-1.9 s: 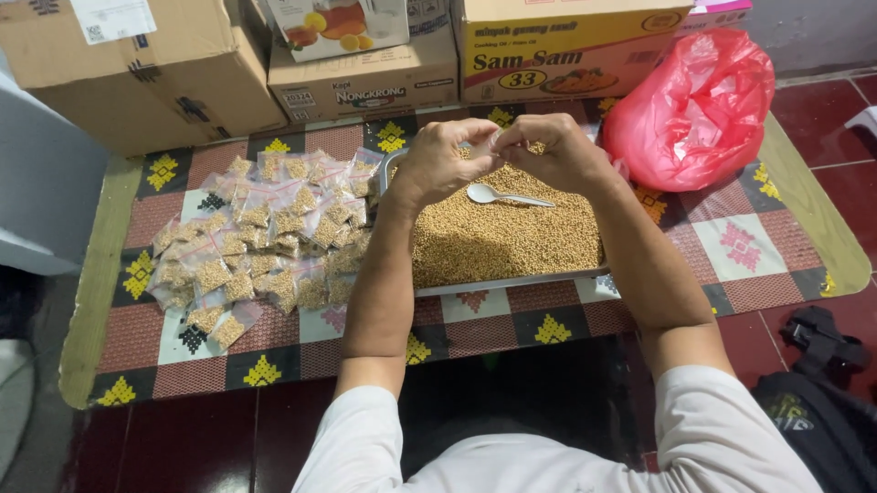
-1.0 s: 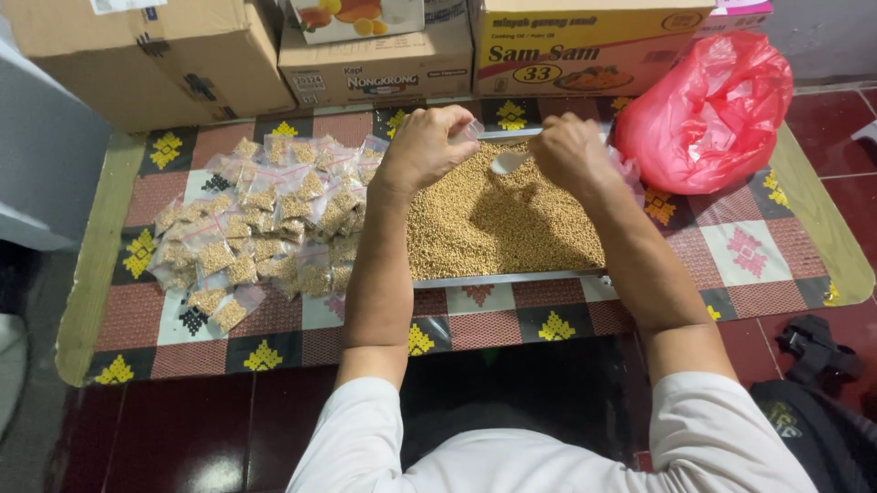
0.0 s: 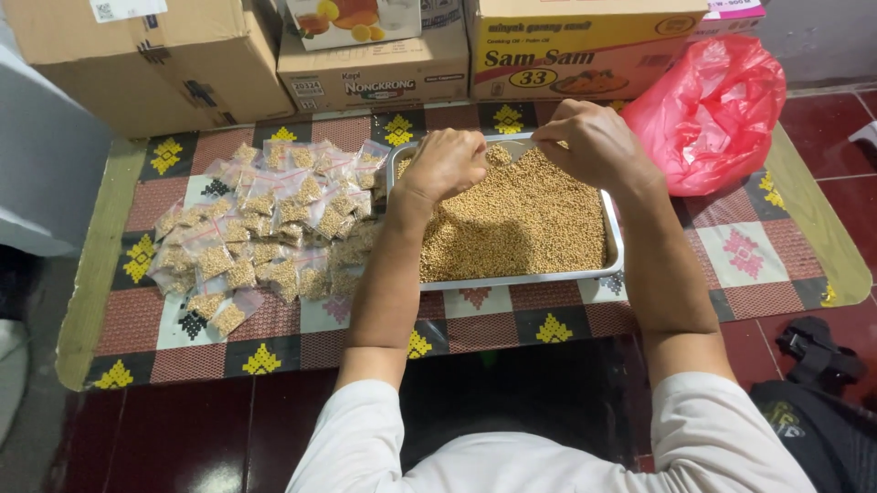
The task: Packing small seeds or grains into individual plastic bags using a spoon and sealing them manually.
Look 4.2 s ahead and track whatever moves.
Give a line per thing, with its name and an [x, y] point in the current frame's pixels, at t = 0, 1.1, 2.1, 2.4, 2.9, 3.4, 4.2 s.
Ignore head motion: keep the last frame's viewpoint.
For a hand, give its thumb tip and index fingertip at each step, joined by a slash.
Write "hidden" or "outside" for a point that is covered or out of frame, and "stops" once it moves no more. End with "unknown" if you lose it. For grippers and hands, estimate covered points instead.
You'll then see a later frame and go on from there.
white plastic spoon: [521, 148] [526, 145] [515, 143] [508, 141] [511, 202] stops
small clear zip bag: [482, 159] [484, 153] [479, 154] [476, 153] [495, 156] [504, 147] [526, 125]
left hand: [478, 164]/[476, 165] [480, 161]/[478, 158] [472, 168]/[473, 163] [472, 164]/[472, 160] [505, 177]/[510, 164] [502, 143]/[511, 151] [526, 132]/[521, 129]
right hand: [543, 148]/[537, 140] [550, 152]/[553, 151] [534, 145]/[532, 138] [531, 148]/[532, 142] [511, 170]/[499, 165] [514, 158]/[507, 152] [534, 125]/[534, 126]

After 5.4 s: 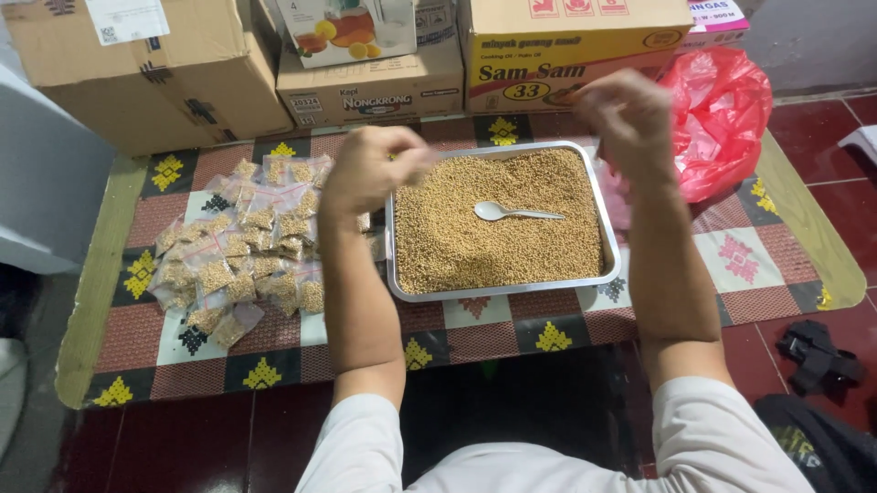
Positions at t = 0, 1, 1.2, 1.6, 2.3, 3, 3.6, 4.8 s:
white plastic spoon: [511, 212] [511, 212] [511, 212] [511, 212] [511, 212] [511, 212] [511, 212] [485, 202]
small clear zip bag: hidden hidden hidden [682, 80] [526, 126] [520, 125] [480, 133] [451, 149]
left hand: [425, 157]/[433, 163] [382, 150]/[378, 135] [383, 146]/[378, 133] [430, 126]/[433, 113] [515, 143]/[511, 154] [538, 162]/[527, 101] [495, 146]/[483, 121] [455, 164]/[457, 151]
right hand: [591, 100]/[585, 94] [631, 150]/[638, 147] [634, 139]/[634, 134] [698, 58]/[692, 55] [537, 114]/[533, 128] [532, 125]/[515, 141] [520, 140]/[516, 137] [498, 195]/[499, 192]

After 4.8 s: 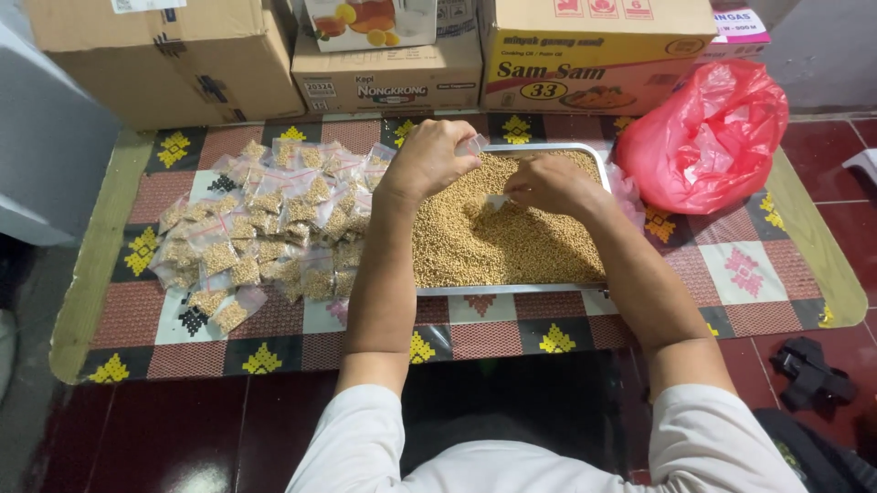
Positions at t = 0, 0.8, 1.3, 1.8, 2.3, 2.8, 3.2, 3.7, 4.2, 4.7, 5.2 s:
white plastic spoon: [502, 200] [531, 165] [530, 166] [528, 198] [527, 163] [523, 160] [526, 208] stops
small clear zip bag: [470, 145] [499, 170] [504, 173] [478, 155] [486, 164] [492, 168] [500, 144] [521, 141] [533, 144] [534, 151] [518, 156]
left hand: [474, 160]/[475, 148] [490, 180]/[488, 184] [497, 187]/[493, 185] [480, 170]/[480, 160] [478, 178]/[476, 175] [483, 184]/[482, 186] [508, 160]/[501, 149] [534, 153]/[529, 137] [533, 146]/[533, 149] [533, 145]/[533, 150] [521, 151]/[520, 155]
right hand: [513, 194]/[514, 191] [554, 166]/[550, 162] [556, 173]/[556, 170] [544, 190]/[548, 189] [549, 166]/[546, 154] [544, 166]/[549, 164] [531, 172]/[529, 159] [537, 143]/[535, 143] [540, 140]/[541, 142] [538, 142]/[538, 143] [530, 146]/[527, 148]

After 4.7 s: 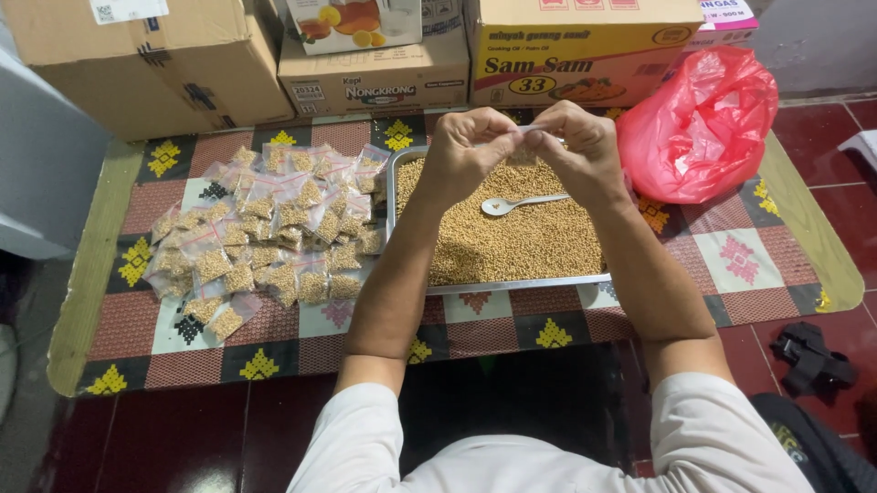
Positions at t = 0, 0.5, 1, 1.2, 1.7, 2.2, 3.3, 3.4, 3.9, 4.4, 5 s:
small clear zip bag: hidden hidden hidden hidden hidden hidden hidden hidden [717, 90] [535, 151] [478, 120]
left hand: [520, 141]/[519, 145] [507, 146]/[507, 151] [329, 150]/[318, 139] [377, 172]/[371, 156] [356, 162]/[342, 140] [228, 186]/[191, 196] [399, 125]/[384, 88] [407, 130]/[393, 93] [406, 125]/[397, 95] [532, 152]/[524, 142] [467, 107]/[476, 121]
right hand: [525, 137]/[526, 138] [517, 142]/[514, 143] [643, 73]/[636, 67] [726, 56]/[718, 48] [751, 59]/[746, 57] [695, 130]/[696, 124] [663, 133]/[662, 135] [667, 129]/[663, 135] [749, 57]/[746, 59] [553, 108]/[549, 116] [631, 85]/[633, 86]

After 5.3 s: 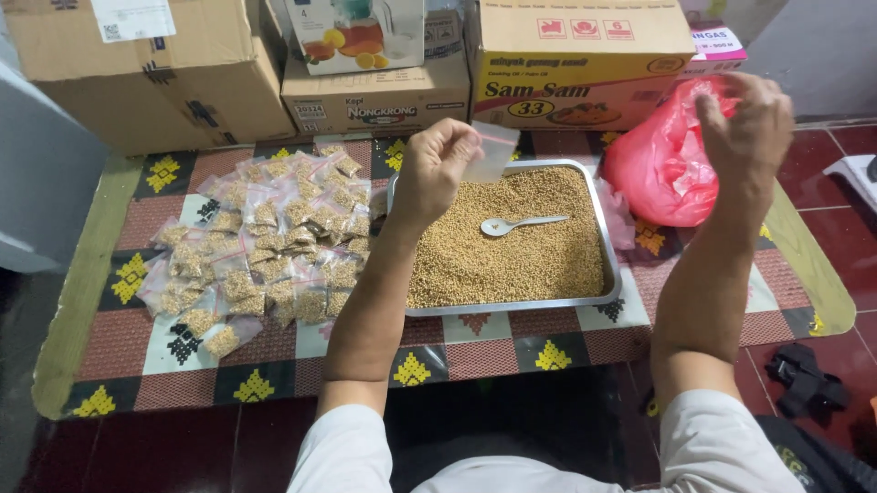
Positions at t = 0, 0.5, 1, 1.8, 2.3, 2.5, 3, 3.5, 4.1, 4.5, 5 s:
white plastic spoon: [518, 223] [518, 223] [518, 223] [518, 223] [510, 216] [520, 198] [517, 187] [522, 185] [527, 205] [520, 200] [518, 177]
small clear zip bag: [489, 151] [515, 185] [515, 170] [510, 167] [461, 147] [466, 159] [473, 181] [493, 190] [483, 185] stops
left hand: [475, 136]/[481, 148] [512, 163]/[517, 175] [536, 179]/[517, 138] [519, 176]/[508, 152] [474, 166]/[462, 138] [474, 171]/[462, 151] [473, 187]/[463, 186] [490, 201]/[476, 199] [485, 193]/[475, 194] [479, 194]/[470, 195] [483, 199]/[472, 200]
right hand: [699, 100]/[719, 80] [533, 175]/[535, 188] [527, 165]/[526, 188] [536, 163]/[525, 162] [527, 210]/[533, 211] [544, 187]/[547, 192] [530, 184]/[526, 178] [541, 188]/[543, 185] [549, 197]/[550, 198] [532, 195]/[530, 188] [542, 182]/[544, 177]

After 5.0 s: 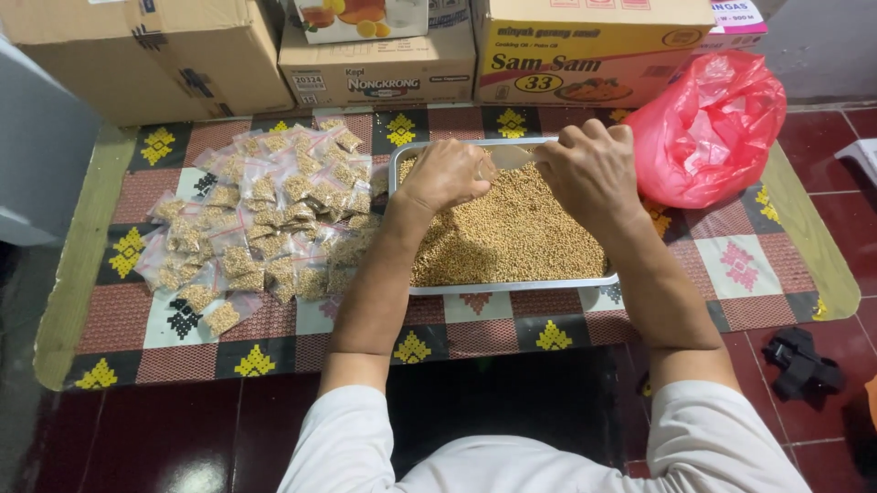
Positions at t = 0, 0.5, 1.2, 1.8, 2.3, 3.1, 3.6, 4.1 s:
white plastic spoon: [523, 156] [517, 205] stops
small clear zip bag: [486, 170] [502, 179] [518, 162] [524, 160] [522, 155] [522, 161] [343, 138] hidden
left hand: [487, 180]/[474, 181] [507, 193]/[509, 189] [512, 166]/[519, 167] [521, 165]/[526, 170] [514, 150]/[518, 152] [529, 154]/[529, 160] [350, 145]/[347, 138] [386, 142]/[381, 115]
right hand: [548, 162]/[550, 157] [523, 188]/[509, 181] [528, 163]/[525, 141] [528, 159]/[528, 160] [537, 152]/[539, 150] [526, 154]/[528, 152] [712, 101]/[699, 104] [684, 146]/[676, 140]

